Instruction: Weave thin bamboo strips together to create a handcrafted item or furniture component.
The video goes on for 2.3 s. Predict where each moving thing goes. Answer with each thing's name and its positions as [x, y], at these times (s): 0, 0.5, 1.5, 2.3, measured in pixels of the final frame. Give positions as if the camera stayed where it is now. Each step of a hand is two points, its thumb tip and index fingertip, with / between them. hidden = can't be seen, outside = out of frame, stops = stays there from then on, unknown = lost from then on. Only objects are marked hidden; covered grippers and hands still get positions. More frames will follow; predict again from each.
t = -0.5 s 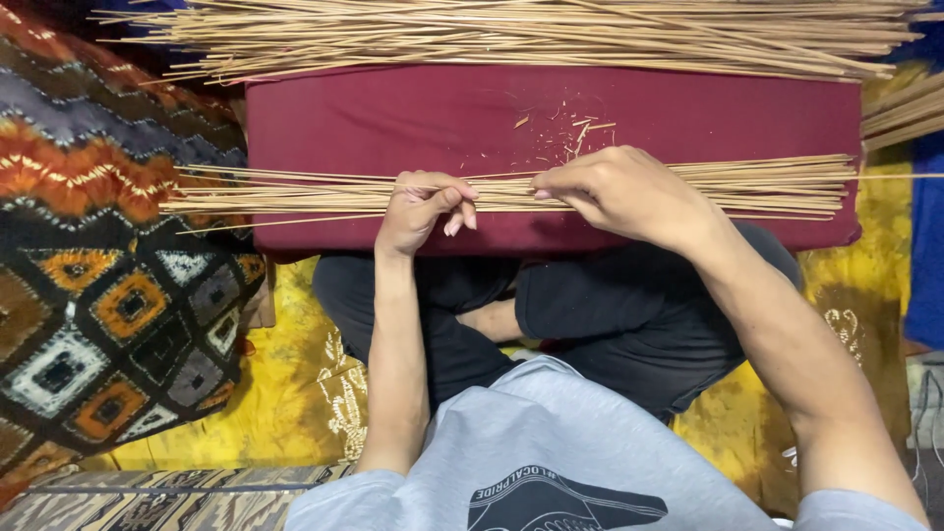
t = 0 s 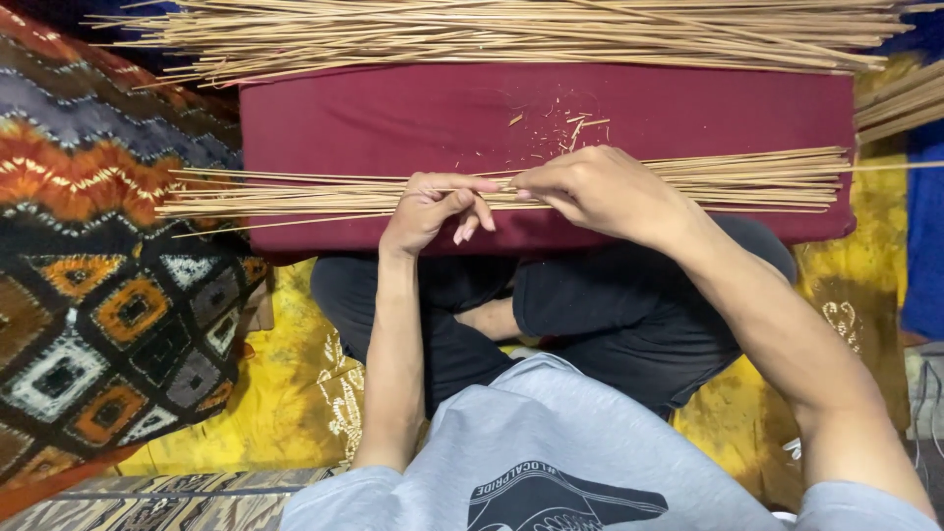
single thin bamboo strip: [605, 180] [610, 189] [532, 170] [423, 151]
left hand: [472, 193]/[496, 187] [470, 181]/[494, 180] [475, 163]/[502, 161] [476, 154]/[492, 151]
right hand: [534, 192]/[521, 198] [532, 192]/[531, 202] [535, 167]/[537, 181] [537, 157]/[542, 172]

